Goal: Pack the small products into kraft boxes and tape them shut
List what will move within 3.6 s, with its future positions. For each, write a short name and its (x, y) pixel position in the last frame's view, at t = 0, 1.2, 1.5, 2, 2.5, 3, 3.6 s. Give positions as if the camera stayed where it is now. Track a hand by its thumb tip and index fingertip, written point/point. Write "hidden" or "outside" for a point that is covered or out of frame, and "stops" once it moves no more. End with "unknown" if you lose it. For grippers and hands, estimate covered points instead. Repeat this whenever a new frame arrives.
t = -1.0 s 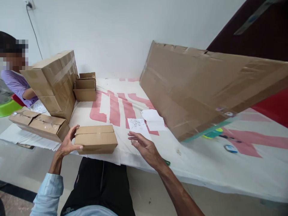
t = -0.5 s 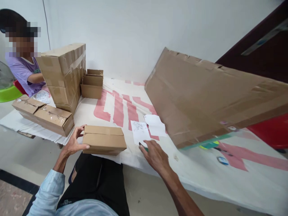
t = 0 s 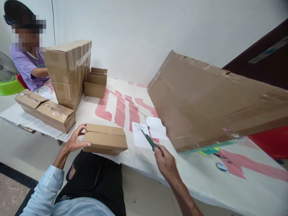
green utility knife: (150, 141) (102, 128) (109, 128) (146, 145) (142, 155) stops
left hand: (91, 144)/(87, 132) (91, 144)/(89, 132) (91, 143)/(88, 131) (91, 144)/(90, 126) (91, 139)/(91, 124) (86, 133)/(92, 125) (96, 143)/(93, 126)
right hand: (153, 147)/(149, 146) (105, 127)/(109, 131) (111, 127)/(118, 132) (147, 147)/(145, 145) (122, 141)/(123, 132) (124, 147)/(123, 148) (121, 153)/(118, 156)

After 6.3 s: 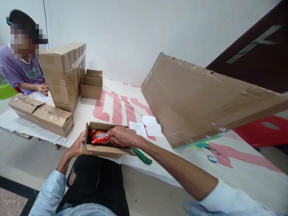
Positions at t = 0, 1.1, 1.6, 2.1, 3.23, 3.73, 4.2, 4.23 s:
small kraft box: (107, 143) (107, 132) (107, 132) (107, 132) (107, 132) (109, 131) (117, 133) (117, 131)
red snack packet: (101, 137) (116, 93) (108, 100) (109, 100) (132, 58) (95, 73) hidden hidden
left hand: (94, 151)/(91, 129) (102, 91)/(95, 92) (96, 99)/(94, 101) (95, 97)/(94, 98) (143, 77)/(127, 73) (100, 81)/(94, 76) unknown
right hand: (110, 137)/(110, 141) (132, 91)/(125, 91) (117, 94)/(117, 98) (117, 94)/(117, 98) (159, 66)/(148, 62) (123, 126)/(124, 125) (129, 125)/(128, 130) (129, 124)/(129, 129)

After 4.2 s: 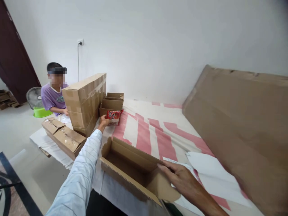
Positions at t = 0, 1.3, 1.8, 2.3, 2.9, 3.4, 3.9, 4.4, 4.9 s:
small kraft box: (135, 172) (111, 110) (110, 112) stops
green utility knife: (172, 209) (172, 209) outside outside outside outside stops
small taped kraft box: (71, 142) (71, 142) (73, 138) (84, 147) (125, 183) (135, 186) (139, 191) (131, 187) (133, 184)
small white label: hidden hidden hidden hidden hidden (103, 173) (103, 173) (134, 195) (137, 193)
right hand: (156, 164)/(157, 172) outside outside outside outside (167, 205)/(168, 190) (182, 207)/(177, 195) (129, 191)/(130, 197) (134, 190)/(136, 202)

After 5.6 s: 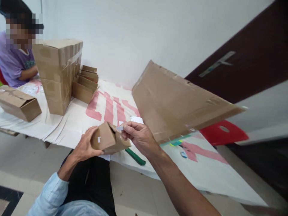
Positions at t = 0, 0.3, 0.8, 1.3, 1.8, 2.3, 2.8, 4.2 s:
green utility knife: (135, 157) (135, 157) (135, 157) (135, 157) (135, 157) (135, 157) (135, 157) (128, 150)
small taped kraft box: (109, 139) (105, 137) (94, 136) (90, 140) (92, 141) (97, 138) (111, 137) (104, 138)
small white label: (120, 128) (137, 125) (137, 131) (137, 126) (134, 126) hidden hidden hidden
left hand: (103, 153)/(101, 128) (90, 147)/(87, 125) (86, 144)/(79, 127) (79, 146)/(77, 130) (81, 146)/(78, 131) (87, 144)/(82, 128) (98, 151)/(98, 125) (86, 141)/(85, 135)
right hand: (122, 126)/(122, 132) (141, 125)/(140, 130) (140, 130)/(139, 133) (139, 126)/(138, 128) (136, 127)/(134, 130) (139, 128)/(135, 129) (139, 129)/(135, 130) (129, 147)/(129, 145)

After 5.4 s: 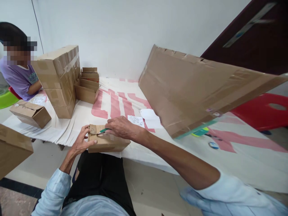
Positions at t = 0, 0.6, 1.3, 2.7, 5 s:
green utility knife: (104, 130) (108, 131) (145, 143) hidden hidden
left hand: (97, 141)/(93, 135) (97, 140)/(93, 135) (98, 142)/(98, 132) (99, 150)/(93, 122) unknown
right hand: (106, 131)/(109, 131) (112, 128)/(113, 131) (146, 140)/(144, 139) unknown

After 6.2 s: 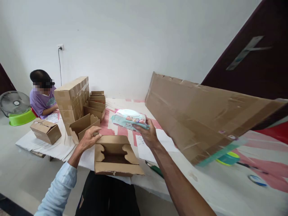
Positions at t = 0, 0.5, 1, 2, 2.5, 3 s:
small taped kraft box: (116, 156) (116, 160) (116, 162) (116, 157) (99, 155) (88, 170)
pack of wet wipes: (130, 119) (127, 125) (127, 123) (116, 125) (109, 125) (102, 126)
left hand: (102, 135)/(103, 130) (99, 156)/(98, 146) (101, 161)/(100, 150) (102, 181)/(101, 150) (83, 182)/(79, 158) (61, 180)/(67, 168)
right hand: (132, 124)/(137, 119) (128, 129)/(135, 124) (127, 128)/(134, 122) (117, 128)/(123, 122) unknown

